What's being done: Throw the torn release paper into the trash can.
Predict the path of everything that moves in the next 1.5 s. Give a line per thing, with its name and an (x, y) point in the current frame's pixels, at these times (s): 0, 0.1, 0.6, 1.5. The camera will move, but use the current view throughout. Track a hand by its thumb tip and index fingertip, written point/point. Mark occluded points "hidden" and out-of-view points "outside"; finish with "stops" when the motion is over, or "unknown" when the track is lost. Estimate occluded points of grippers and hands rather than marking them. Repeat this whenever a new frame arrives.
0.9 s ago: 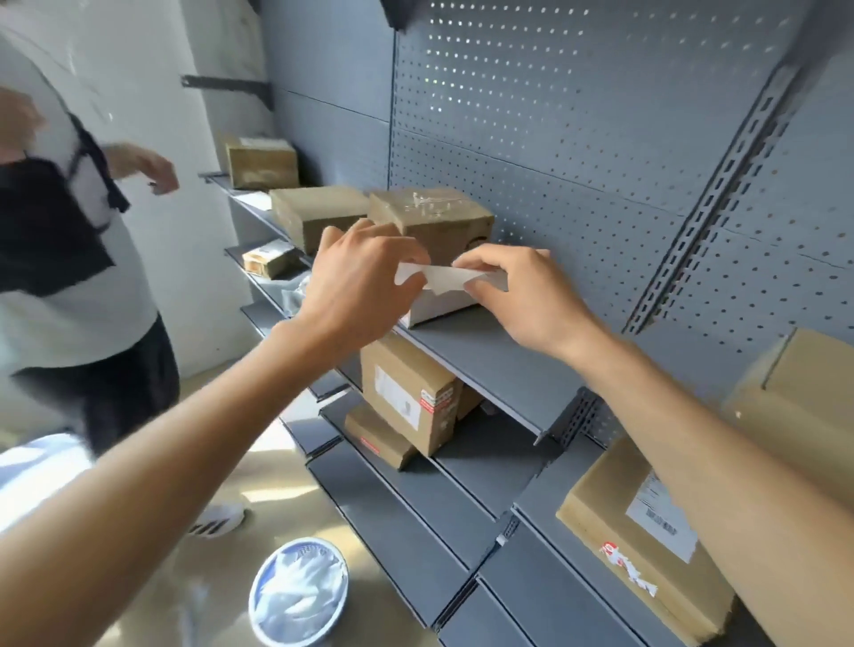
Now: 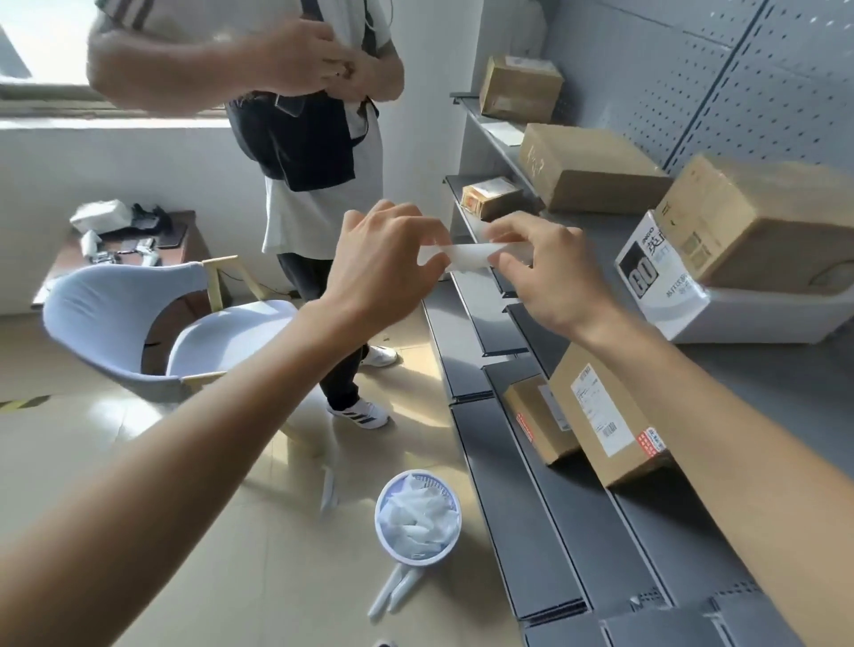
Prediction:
white release paper strip: (470, 255) (463, 274) (436, 368) (422, 480)
left hand: (446, 250)/(449, 242) (440, 267)/(444, 260) (420, 369)/(422, 364) (413, 481)/(413, 477)
right hand: (493, 255)/(484, 242) (484, 271)/(477, 264) (452, 369)/(445, 360) (434, 479)/(426, 478)

